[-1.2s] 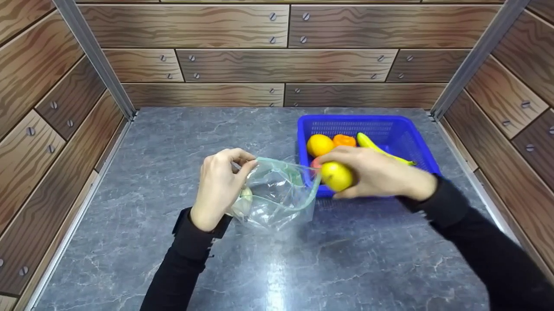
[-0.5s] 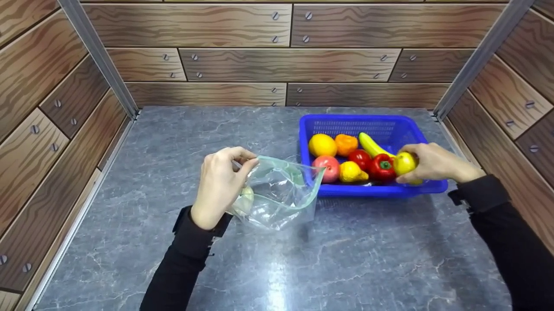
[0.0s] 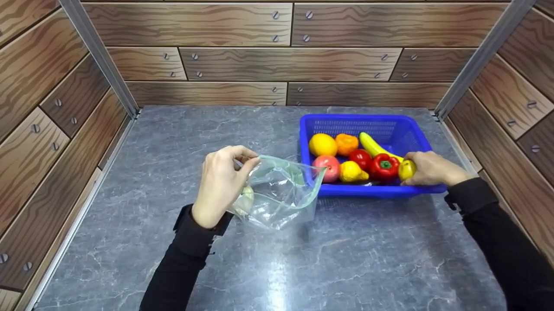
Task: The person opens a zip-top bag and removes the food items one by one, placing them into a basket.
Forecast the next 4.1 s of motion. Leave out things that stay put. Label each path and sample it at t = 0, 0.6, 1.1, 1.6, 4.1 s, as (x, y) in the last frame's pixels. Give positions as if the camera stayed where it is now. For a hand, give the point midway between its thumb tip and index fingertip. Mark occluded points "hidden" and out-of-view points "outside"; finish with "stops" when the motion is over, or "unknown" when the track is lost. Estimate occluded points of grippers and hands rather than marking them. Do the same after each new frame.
clear zip-top bag with green seal: (274, 193) (276, 193) (275, 193) (274, 195) (265, 174)
right hand: (405, 178) (398, 164) (320, 189) (267, 202) (261, 183)

